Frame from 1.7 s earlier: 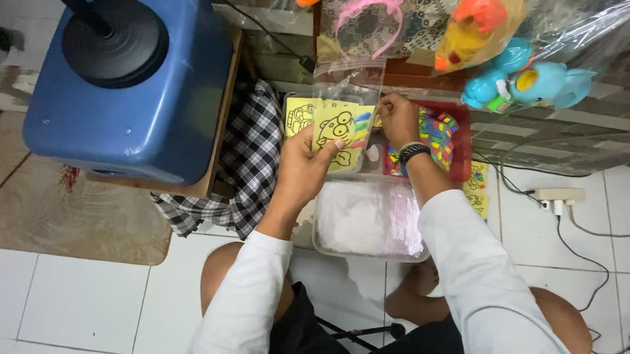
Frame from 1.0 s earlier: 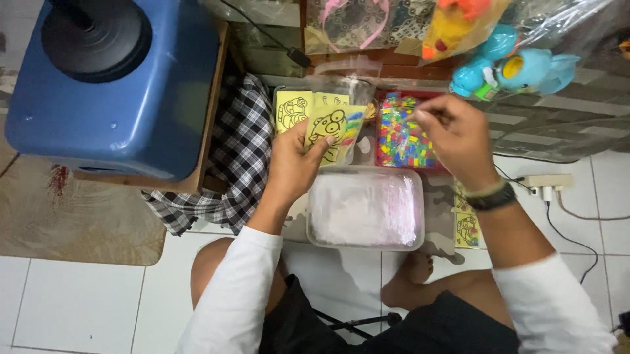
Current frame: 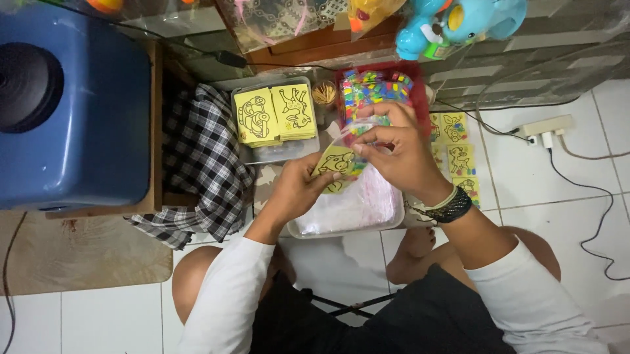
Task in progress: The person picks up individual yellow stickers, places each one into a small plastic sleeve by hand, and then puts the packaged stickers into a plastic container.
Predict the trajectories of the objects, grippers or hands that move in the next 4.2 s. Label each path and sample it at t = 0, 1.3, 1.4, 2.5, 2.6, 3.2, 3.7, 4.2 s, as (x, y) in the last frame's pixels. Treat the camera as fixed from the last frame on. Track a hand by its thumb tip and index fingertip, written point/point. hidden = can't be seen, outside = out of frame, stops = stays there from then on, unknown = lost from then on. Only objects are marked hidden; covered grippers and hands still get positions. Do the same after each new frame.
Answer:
yellow fish sticker in clear sleeve: (338, 167) (330, 168) (328, 168) (325, 170) (324, 172) (322, 164) (324, 163) (328, 157)
left hand: (338, 174)/(337, 167) (319, 147)/(327, 145) (312, 146)/(324, 147) (315, 151)/(316, 136) (314, 151)/(315, 135) (317, 159)/(319, 141) (315, 152)/(315, 141) (312, 143)/(311, 143)
right hand: (355, 148)/(355, 145) (350, 148)/(348, 145) (351, 147)/(347, 146) (344, 154)/(343, 142) (344, 155)/(343, 145) (345, 151)/(344, 139) stops

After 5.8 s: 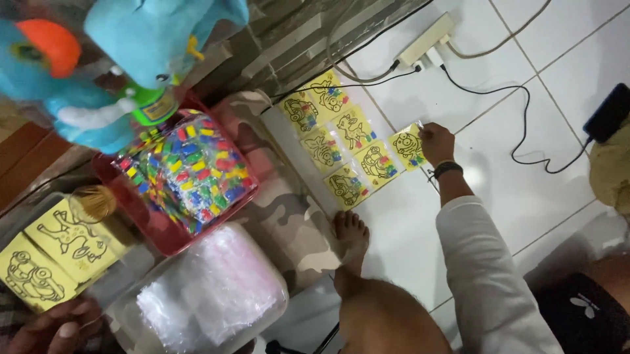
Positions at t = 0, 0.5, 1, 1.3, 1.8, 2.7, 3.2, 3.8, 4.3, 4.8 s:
yellow fish sticker in clear sleeve: (408, 147) (406, 137) (404, 137) (405, 142) (404, 139) (394, 152) (388, 160) stops
clear plastic sleeve: hidden hidden hidden hidden hidden hidden hidden hidden (163, 310) outside
right hand: (425, 131)/(421, 127) (370, 170)/(369, 156) (390, 163)/(399, 147) (359, 180)/(369, 161) (386, 167)/(399, 151) (226, 260)/(204, 238) (231, 280)/(211, 243) (177, 289)/(168, 292) (162, 303)/(158, 307) (133, 353)/(122, 341)

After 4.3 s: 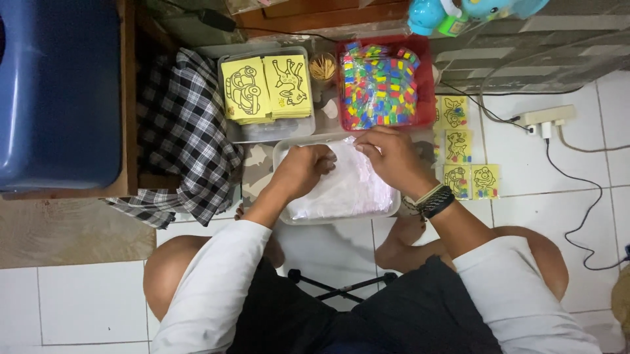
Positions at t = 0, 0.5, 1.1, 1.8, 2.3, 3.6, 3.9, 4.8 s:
yellow car sticker: (244, 88) (244, 88) (244, 88) (244, 88) (239, 87) (375, 124) (370, 134) (329, 170)
clear plastic sleeve: (343, 157) (346, 158) (343, 155) (209, 106) (187, 138) (340, 137) (344, 149) (336, 154)
left hand: (328, 162)/(333, 159) (344, 173)/(346, 168) (343, 165)/(341, 160) (209, 123)/(207, 114) (183, 119)/(181, 109) (342, 158)/(343, 150) (338, 161)/(338, 153) (342, 158)/(337, 153)
right hand: (358, 147)/(355, 148) (360, 153)/(356, 143) (349, 163)/(352, 153) (268, 120)/(260, 110) (253, 93)/(251, 93) (415, 109)/(413, 106) (401, 107)/(392, 103) (352, 150)/(349, 137)

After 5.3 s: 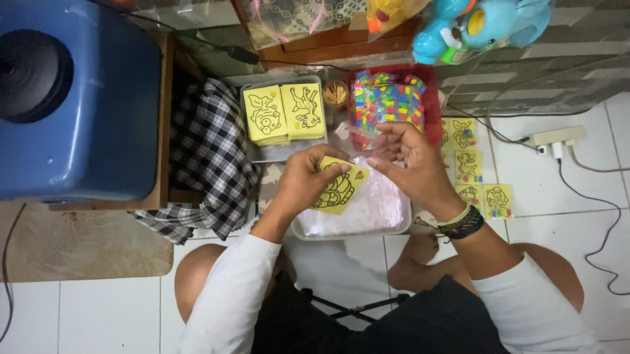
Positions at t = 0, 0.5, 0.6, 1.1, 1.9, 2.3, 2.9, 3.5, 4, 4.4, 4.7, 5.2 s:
yellow car sticker: (340, 186) (299, 168) (293, 161) (278, 164) (342, 178) (349, 175) (346, 169) (360, 179) (364, 182) (364, 186) (361, 187) (350, 171)
clear plastic sleeve: (349, 169) (303, 146) (299, 142) (298, 142) (346, 163) (352, 158) (351, 154) (364, 160) (367, 161) (366, 163) (364, 165) (352, 148)
strip of colored sand packets: hidden hidden hidden (404, 112) (358, 167) (374, 154) (373, 149) (367, 165) (363, 169) (360, 173) (366, 179) (362, 172)
left hand: (348, 169)/(348, 159) (301, 147)/(303, 133) (295, 148)/(297, 130) (291, 142)/(295, 123) (340, 168)/(345, 155) (342, 180)/(343, 162) (334, 176)/(340, 157) (358, 184)/(359, 170) (362, 179)/(365, 172) (354, 166)/(358, 177) (352, 164)/(360, 171) (332, 148)/(345, 150)
right hand: (370, 161)/(381, 121) (377, 127)/(379, 119) (360, 138)/(372, 124) (399, 113)/(397, 105) (363, 166)/(360, 164) (376, 152)/(374, 147) (378, 148)/(375, 142) (374, 154)/(366, 150) (374, 152)/(362, 144) (372, 152)/(364, 155) (371, 158)/(366, 159) (377, 145)/(382, 125)

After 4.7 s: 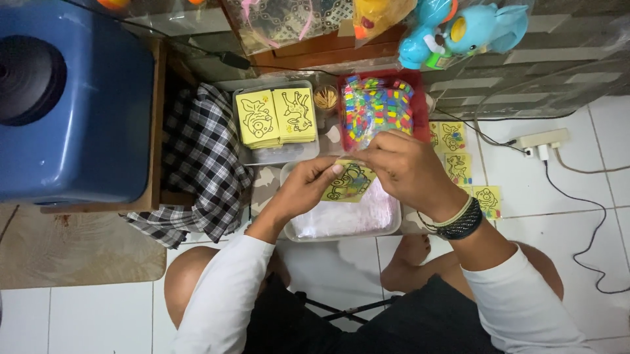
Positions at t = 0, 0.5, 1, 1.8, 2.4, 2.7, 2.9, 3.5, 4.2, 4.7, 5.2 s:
yellow car sticker: (349, 181) (342, 166) (261, 141) (239, 138) (274, 143) (328, 166) (347, 176) (350, 183) (343, 174) (335, 179) (343, 181)
clear plastic sleeve: (355, 164) (344, 149) (253, 117) (234, 116) (274, 125) (335, 151) (351, 163) (356, 165) (343, 161) (338, 163) (345, 160)
strip of colored sand packets: (357, 178) (354, 172) (275, 142) (251, 141) (284, 149) (335, 167) (340, 172) (358, 187) (352, 184) (346, 183) (354, 186)
wooden toothpick: hidden hidden hidden hidden (350, 98) (369, 124) (363, 152) hidden hidden hidden hidden
left hand: (344, 164)/(352, 170) (324, 149)/(338, 151) (260, 132)/(260, 129) (235, 131)/(237, 130) (269, 139)/(268, 135) (316, 171)/(315, 164) (332, 181)/(336, 170) (347, 184)/(348, 170) (338, 168)/(345, 153) (323, 151)/(349, 149) (319, 152)/(305, 114)
right hand: (362, 157)/(358, 159) (368, 145)/(373, 126) (352, 112)/(350, 105) (329, 86)/(330, 85) (359, 91)/(360, 87) (387, 116)/(392, 117) (375, 140)/(379, 138) (369, 148)/(360, 137) (360, 158)/(354, 155) (359, 155)/(352, 151) (367, 146)/(370, 128)

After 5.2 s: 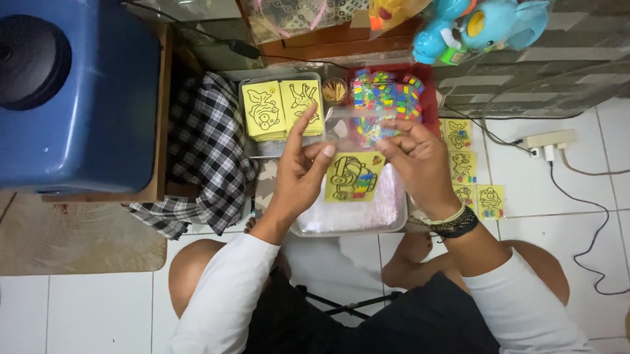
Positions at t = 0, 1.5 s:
yellow car sticker: (353, 177) (347, 161)
strip of colored sand packets: (364, 183) (358, 164)
left hand: (330, 147)/(317, 108) (330, 153)/(326, 155)
right hand: (379, 142)/(382, 123) (373, 147)/(372, 146)

